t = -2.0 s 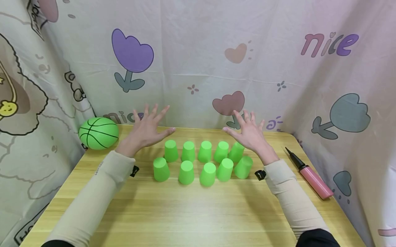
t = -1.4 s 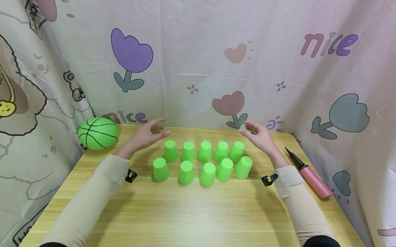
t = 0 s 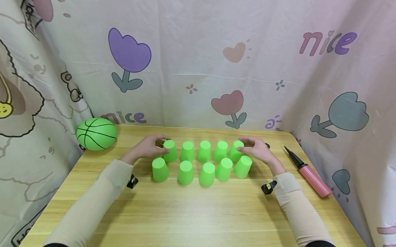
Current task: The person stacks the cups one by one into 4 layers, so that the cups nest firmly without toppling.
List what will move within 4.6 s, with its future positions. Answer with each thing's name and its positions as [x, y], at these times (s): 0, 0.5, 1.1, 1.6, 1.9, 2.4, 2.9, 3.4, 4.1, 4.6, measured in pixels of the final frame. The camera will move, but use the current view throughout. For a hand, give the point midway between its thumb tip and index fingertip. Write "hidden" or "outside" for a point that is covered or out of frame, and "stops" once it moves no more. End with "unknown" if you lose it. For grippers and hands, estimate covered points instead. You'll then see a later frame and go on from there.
green plastic cup: [170, 151] [170, 142] [180, 123] [185, 125] [186, 128] stops
green plastic cup: [236, 151] [236, 151] [236, 151] [236, 151] [236, 151] [236, 151] [236, 151] [237, 149] [230, 132] [212, 125]
left hand: [165, 146] [166, 136] [176, 118] [181, 120] [182, 122] [184, 125] [183, 124] [175, 113] [170, 131] [162, 149]
right hand: [236, 144] [235, 145] [236, 145] [235, 145] [236, 145] [235, 145] [235, 146] [236, 144] [229, 126] [210, 119]

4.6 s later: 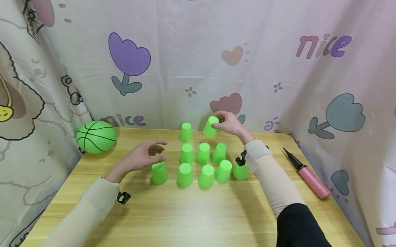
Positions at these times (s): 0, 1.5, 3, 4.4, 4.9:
green plastic cup: [211, 127] [201, 133] stops
green plastic cup: [160, 172] [160, 172] [158, 167] [169, 134] [171, 132]
left hand: [161, 151] [154, 168] [153, 163] [164, 128] [166, 127]
right hand: [209, 121] [197, 127] [226, 120] [244, 162] [243, 166]

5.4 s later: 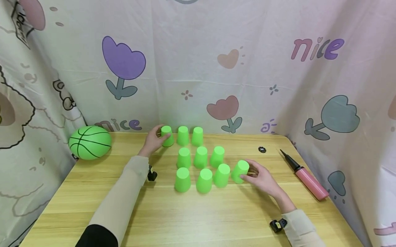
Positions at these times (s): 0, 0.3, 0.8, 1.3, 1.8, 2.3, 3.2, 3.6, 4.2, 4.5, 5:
green plastic cup: [240, 172] [240, 171] [240, 171] [240, 172] [241, 164] [238, 153] [228, 139] [222, 137] [214, 136] stops
left hand: [162, 130] [162, 130] [162, 130] [162, 130] [155, 131] [157, 142] [169, 163] [172, 169] [176, 174] [177, 176] [178, 177]
right hand: [239, 169] [239, 171] [239, 171] [239, 171] [240, 163] [236, 151] [226, 136] [220, 134] [212, 134] [210, 135] [209, 135]

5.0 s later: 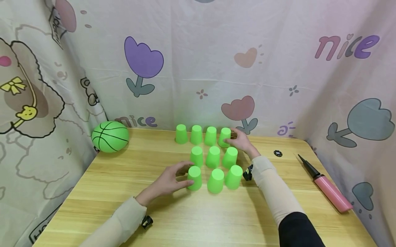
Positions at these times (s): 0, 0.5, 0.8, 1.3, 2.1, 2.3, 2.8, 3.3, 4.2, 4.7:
green plastic cup: [195, 178] [195, 178] [195, 178] [195, 178] [189, 171] [186, 166] [178, 152] [180, 141] [188, 123] [189, 121]
left hand: [190, 175] [191, 176] [192, 176] [193, 176] [188, 167] [184, 162] [175, 147] [177, 135] [184, 117] [186, 115]
right hand: [222, 135] [222, 135] [222, 135] [226, 134] [238, 138] [240, 142] [243, 158] [238, 168] [230, 176] [229, 177]

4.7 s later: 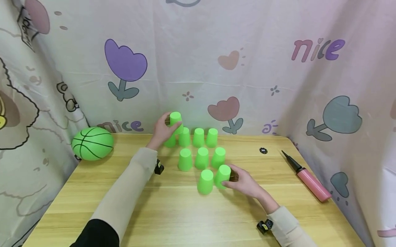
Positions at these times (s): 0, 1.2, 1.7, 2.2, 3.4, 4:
green plastic cup: [223, 176] [223, 176] [223, 175] [227, 159] [210, 126] [207, 125]
left hand: [173, 117] [171, 117] [167, 117] [159, 126] [178, 152] [181, 154]
right hand: [218, 177] [218, 178] [220, 175] [223, 160] [206, 124] [204, 123]

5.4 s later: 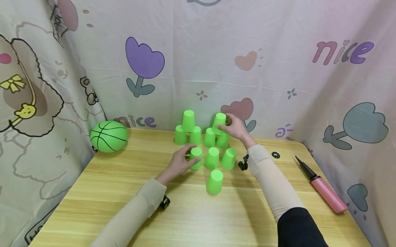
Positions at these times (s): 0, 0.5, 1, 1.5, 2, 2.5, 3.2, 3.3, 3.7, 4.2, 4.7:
green plastic cup: [196, 158] [197, 148] [205, 132] [206, 125] stops
green plastic cup: [229, 159] [229, 159] [229, 159] [229, 159] [230, 158] [229, 158] [230, 158] [230, 159] [230, 158] [231, 151] [233, 137]
left hand: [194, 154] [195, 142] [204, 125] [204, 118] [204, 117] [203, 115] [205, 111] [205, 111] [201, 113] [198, 138] [199, 151]
right hand: [218, 119] [228, 125] [231, 141] [230, 150] [228, 156] [226, 157] [226, 157] [226, 157] [226, 158] [228, 151] [229, 135]

